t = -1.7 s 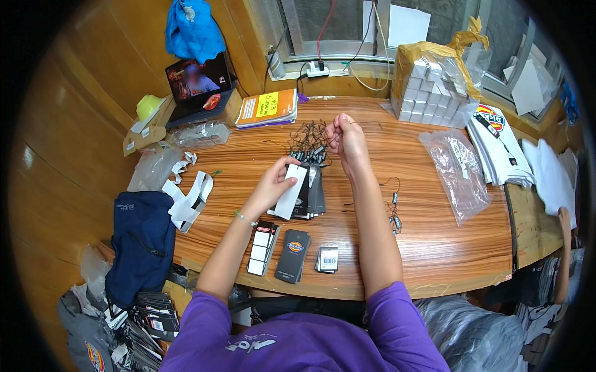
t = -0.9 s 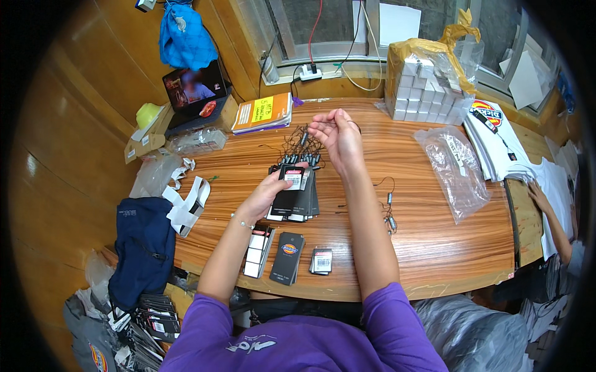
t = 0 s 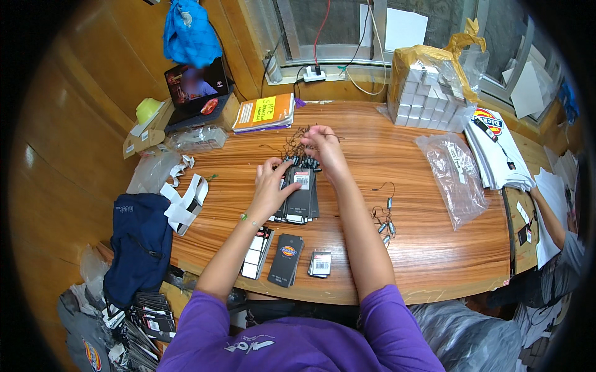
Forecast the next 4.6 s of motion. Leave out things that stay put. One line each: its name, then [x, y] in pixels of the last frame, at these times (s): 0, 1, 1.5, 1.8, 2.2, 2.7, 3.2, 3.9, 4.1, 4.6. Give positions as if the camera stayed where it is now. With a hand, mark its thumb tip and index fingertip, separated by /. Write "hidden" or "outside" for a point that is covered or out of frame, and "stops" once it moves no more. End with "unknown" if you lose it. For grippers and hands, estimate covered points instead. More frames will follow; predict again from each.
black hang tag set with barcode label and cord: [300, 193] [275, 199] stops
black Dickies hang tag: [285, 259] [285, 259] [282, 257] [292, 255] [273, 238] [262, 231] [261, 229] [238, 228] [235, 220] [242, 214]
small barcode tag: [320, 264] [320, 264] [329, 262] [319, 251] [278, 227] [262, 214] [262, 216] [242, 222] [237, 214] [243, 207]
black cord with plastic seal: hidden hidden hidden hidden hidden [401, 237] [408, 201] [250, 186] [265, 164] [268, 143]
left hand: [297, 186]/[290, 162] [288, 262]/[291, 233] [290, 248]/[294, 235] [298, 246]/[305, 236] [277, 220]/[284, 209] [257, 205]/[267, 205] [265, 217]/[265, 210] [243, 223]/[248, 214] [236, 215]/[241, 205] [242, 206]/[243, 196]
right hand: [312, 128]/[311, 131] [319, 244]/[325, 226] [335, 258]/[337, 250] [326, 249]/[335, 237] [386, 206]/[389, 203] [407, 227]/[408, 227] [414, 203]/[413, 200] [252, 183]/[248, 173] [273, 156]/[270, 150] [275, 147]/[273, 136]

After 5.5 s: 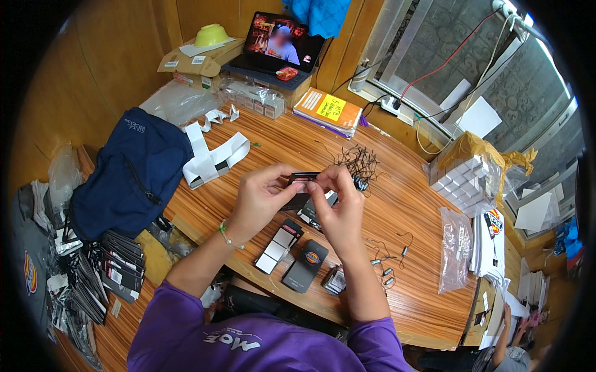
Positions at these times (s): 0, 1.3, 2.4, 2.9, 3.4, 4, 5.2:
black Dickies hang tag: [298, 193] [302, 202] [285, 202] [275, 200] [272, 181] [292, 216] [355, 220]
small barcode tag: [301, 185] hidden hidden hidden hidden [289, 204] hidden
black cord with plastic seal: [314, 180] hidden hidden hidden hidden [349, 168] [380, 181]
left hand: [299, 186]/[299, 176] [305, 197]/[309, 181] [275, 177]/[278, 160] [261, 168]/[264, 150] [263, 164]/[268, 152] [285, 200]/[293, 172] [288, 233]/[286, 219]
right hand: [313, 184]/[320, 179] [316, 194]/[319, 182] [293, 187]/[298, 175] [291, 184]/[296, 174] [288, 174]/[282, 176] [359, 152]/[354, 157] [387, 176]/[387, 162]

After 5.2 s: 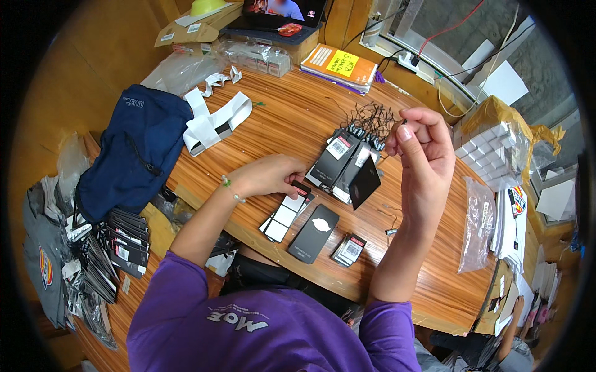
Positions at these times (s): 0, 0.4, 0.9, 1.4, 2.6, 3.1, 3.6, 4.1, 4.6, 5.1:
black Dickies hang tag: [364, 182] [331, 169] [317, 174] [308, 175] hidden hidden [304, 157] [304, 149] [304, 142] [303, 154]
small barcode tag: hidden hidden hidden hidden hidden hidden [315, 146] [301, 146] [309, 137] [309, 148]
black cord with plastic seal: [395, 135] [352, 149] [320, 139] [327, 130] [328, 135] [331, 131] [345, 127] [334, 134] [333, 142] [313, 141]
long tag with white panels: [286, 213] [294, 178] [290, 172] hidden [313, 184] [318, 177] [325, 168] [331, 170] [307, 178] [305, 169]
left hand: [295, 197]/[293, 182] [303, 158]/[300, 145] [306, 155]/[303, 147] [305, 158]/[302, 146] [318, 175]/[310, 140] [321, 183]/[325, 137] [307, 149]/[313, 135] [310, 165]/[296, 138] [301, 153]/[292, 138] [299, 142]/[298, 132]
right hand: [403, 129]/[403, 112] [360, 142]/[356, 128] [324, 148]/[330, 131] [317, 142]/[322, 128] [354, 126]/[346, 127] [367, 124]/[360, 121] [385, 118]/[377, 116] [342, 121]/[341, 124] [349, 121]/[344, 122] [328, 138]/[325, 129]

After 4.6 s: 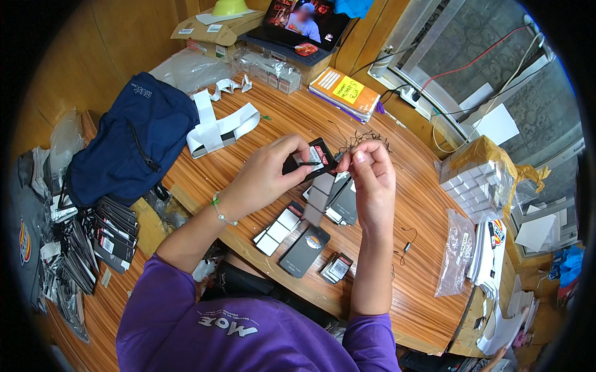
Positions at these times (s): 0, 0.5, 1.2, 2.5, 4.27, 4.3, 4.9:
black Dickies hang tag: [307, 162] [305, 173] [302, 189] [301, 201] [329, 185] stops
small barcode tag: [313, 158] [311, 168] [309, 182] [310, 190] [338, 173] stops
black cord with plastic seal: [341, 167] [322, 164] [321, 166] [327, 145] hidden hidden hidden
long tag with white panels: [319, 198] [316, 190] hidden [282, 218] hidden hidden hidden
left hand: [308, 172]/[301, 158] [310, 163]/[310, 153] [309, 165]/[313, 156] [308, 151]/[302, 121] [305, 263]/[323, 234] [306, 262]/[324, 234] [320, 252]/[330, 233]
right hand: [359, 151]/[354, 150] [336, 163]/[335, 155] [328, 173]/[335, 158] [328, 153]/[318, 161] [371, 230]/[376, 223] [357, 251]/[363, 246] [349, 260]/[354, 254]

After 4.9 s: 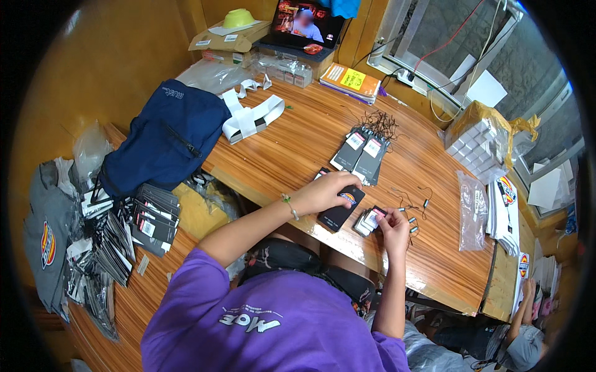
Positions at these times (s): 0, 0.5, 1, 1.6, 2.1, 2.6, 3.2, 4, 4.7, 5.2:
black Dickies hang tag: [341, 207] [348, 236] [350, 228] [342, 221] [357, 203] [356, 195] [352, 195] [353, 199] [350, 182] [359, 176]
small barcode tag: [372, 219] [351, 233] [352, 216] [348, 208] [362, 191] [360, 191] [359, 187] hidden hidden hidden
black cord with plastic seal: [426, 204] [426, 204] [426, 204] [429, 191] [433, 211] [387, 199] [373, 187] hidden hidden hidden
left hand: [352, 206]/[358, 188] [351, 224]/[356, 216] [351, 208]/[357, 195] [348, 198]/[355, 192] [360, 182]/[366, 175] [358, 186]/[366, 174] [357, 183]/[363, 172] [355, 190]/[363, 182] [347, 184]/[354, 173] [348, 176]/[354, 169]
right hand: [377, 217]/[381, 212] [354, 232]/[367, 223] [420, 213]/[419, 214] [429, 185]/[432, 188] [440, 205]/[439, 201] [383, 199]/[384, 198] [375, 193]/[376, 187] [369, 196]/[372, 191] [362, 187]/[366, 182] [362, 179]/[367, 172]

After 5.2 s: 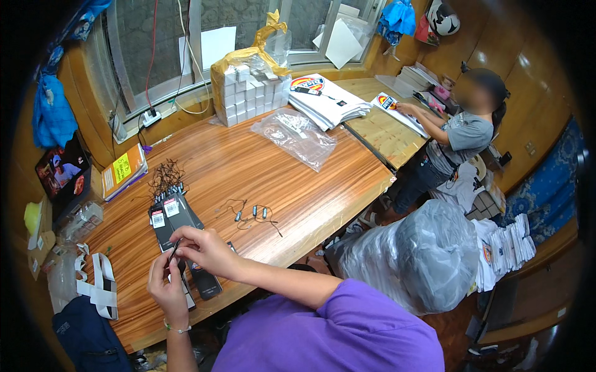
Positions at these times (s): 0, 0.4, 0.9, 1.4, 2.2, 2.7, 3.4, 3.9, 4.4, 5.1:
black Dickies hang tag: [175, 253] [181, 267] [183, 259] [212, 259] [195, 271] [196, 271] [194, 275] [201, 274] [203, 273] hidden
black cord with plastic seal: hidden hidden hidden [205, 222] [177, 256] [181, 258] [178, 258] [183, 259] [186, 264] hidden
left hand: [172, 261]/[170, 251] [176, 263]/[175, 252] [177, 263]/[175, 252] [178, 280]/[161, 258] [168, 267]/[161, 260] [165, 263]/[159, 257] [178, 267]/[172, 259] [180, 267]/[176, 259] [180, 269]/[176, 261] [183, 266]/[180, 258]
right hand: [179, 252]/[176, 243] [185, 255]/[187, 242] [188, 242]/[188, 242] [211, 205]/[207, 205] [181, 256]/[186, 256] [184, 258]/[189, 257] [180, 258]/[186, 258] [181, 263]/[183, 256] [186, 266]/[189, 262] [189, 261]/[195, 259]

